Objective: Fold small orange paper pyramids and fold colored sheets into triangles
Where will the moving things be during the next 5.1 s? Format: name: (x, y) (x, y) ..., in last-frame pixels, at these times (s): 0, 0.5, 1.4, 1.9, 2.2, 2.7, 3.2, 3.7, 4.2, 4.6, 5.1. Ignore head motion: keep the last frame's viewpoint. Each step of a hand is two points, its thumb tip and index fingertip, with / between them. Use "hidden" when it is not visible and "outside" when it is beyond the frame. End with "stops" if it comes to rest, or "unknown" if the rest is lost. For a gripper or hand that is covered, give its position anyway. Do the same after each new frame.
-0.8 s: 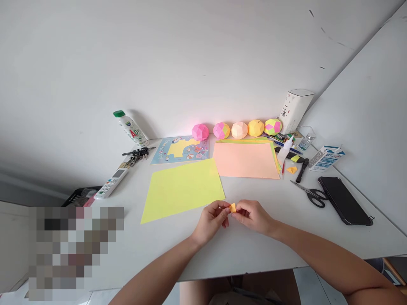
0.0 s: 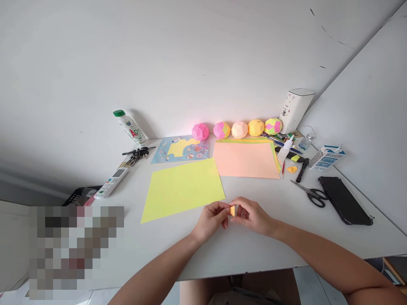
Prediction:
small orange folded paper pyramid: (233, 211) (232, 211) (229, 207) (230, 208) (230, 206) (232, 204) (230, 205) (231, 211) (228, 212) (141, 182) hidden
left hand: (232, 207)/(231, 212) (231, 206)/(229, 211) (227, 200)/(225, 205) (228, 202)/(224, 207) (223, 199)/(224, 204) (226, 208)/(229, 199) (231, 210)/(229, 197) (230, 206)/(228, 212) (230, 207)/(227, 212) (141, 172)/(138, 172) unknown
right hand: (231, 220)/(230, 209) (230, 221)/(234, 212) (234, 209)/(235, 209) (234, 208)/(233, 211) (235, 205)/(234, 209) (236, 202)/(235, 206) (234, 206)/(234, 209) (233, 210)/(231, 213) (282, 168)/(280, 163) (280, 168)/(281, 168) (282, 168)/(281, 168)

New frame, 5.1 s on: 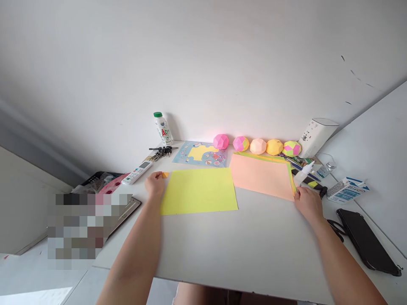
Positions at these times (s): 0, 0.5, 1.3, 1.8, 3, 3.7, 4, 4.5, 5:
small orange folded paper pyramid: hidden (311, 196) (265, 212) (251, 219) (245, 220) (245, 227) (247, 219) (247, 222) (245, 222)
right hand: (297, 193)/(296, 192) (315, 195)/(309, 188) (272, 197)/(267, 204) (252, 212)/(249, 222) (244, 225)/(239, 225) (242, 227)/(245, 239) (247, 223)/(240, 225) (243, 229)/(243, 222) (245, 223)/(243, 225)

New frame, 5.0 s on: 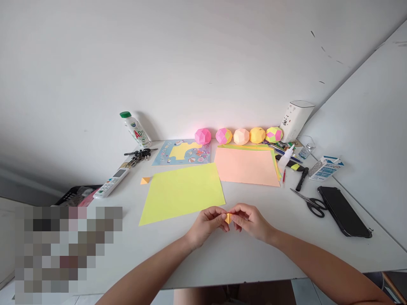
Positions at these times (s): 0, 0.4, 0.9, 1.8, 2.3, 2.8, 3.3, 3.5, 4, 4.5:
small orange folded paper pyramid: (228, 218) (227, 219) (226, 216) (143, 181) stops
yellow paper sheet: (183, 192) (183, 192) (183, 192) (183, 192) (183, 192) (199, 219) (200, 238) (211, 246) (215, 229) (216, 228)
left hand: (228, 215)/(227, 218) (226, 212)/(227, 216) (225, 213)/(223, 211) (141, 182)/(136, 182) (163, 180)/(158, 172) (225, 243)/(219, 213) (172, 294)/(176, 250) (166, 279)/(183, 269) (187, 234)/(181, 216) (199, 247)/(197, 226)
right hand: (231, 217)/(229, 219) (229, 220)/(231, 222) (229, 221)/(228, 221) (230, 216)/(230, 218) (232, 213)/(231, 216) (240, 198)/(238, 201) (234, 246)/(228, 232) outside/(207, 255) (223, 223)/(227, 224) (225, 213)/(222, 207)

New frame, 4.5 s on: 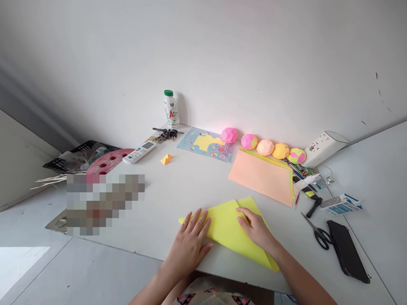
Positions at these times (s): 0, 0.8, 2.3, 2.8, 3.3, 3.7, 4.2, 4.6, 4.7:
left hand: (210, 239)/(212, 220) (200, 238)/(207, 232) (207, 270)/(206, 237) (208, 271)/(206, 237) (207, 272)/(206, 236) (207, 271)/(206, 237) (207, 272)/(205, 241) (207, 264)/(205, 238) (207, 265)/(206, 237)
right hand: (239, 217)/(235, 210) (240, 224)/(236, 221) (241, 227)/(236, 219) stops

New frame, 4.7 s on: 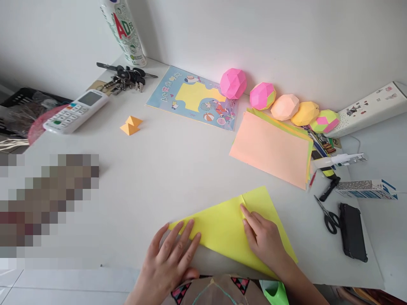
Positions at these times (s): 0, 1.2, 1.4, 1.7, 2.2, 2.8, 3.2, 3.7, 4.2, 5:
yellow paper sheet: (235, 229) (238, 227) (238, 227) (238, 227) (238, 227) (237, 230) (239, 232) (242, 230) stops
left hand: (203, 270)/(200, 234) (204, 264)/(198, 230) (204, 264)/(198, 230) (204, 265)/(198, 230) (205, 268)/(198, 229) (207, 276)/(201, 228) (206, 244)/(201, 226) (205, 216)/(200, 219) (214, 220)/(224, 220) (220, 229)/(237, 216)

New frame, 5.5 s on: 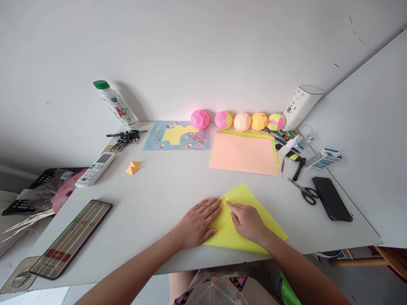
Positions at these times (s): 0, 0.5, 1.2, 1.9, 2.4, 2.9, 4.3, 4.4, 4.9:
left hand: (216, 229)/(224, 208) (218, 235)/(224, 208) (218, 241)/(223, 208) (218, 241)/(224, 206) (216, 240)/(220, 223) (209, 238)/(208, 219) (206, 230)/(198, 208) (207, 230)/(198, 208) (208, 234)/(185, 210)
right hand: (233, 213)/(226, 203) (232, 217)/(229, 204) (233, 235)/(231, 215) (240, 234)/(229, 216) (227, 228)/(220, 211) (228, 226)/(219, 208) (212, 234)/(206, 215) (214, 235)/(209, 214) (258, 243)/(256, 223)

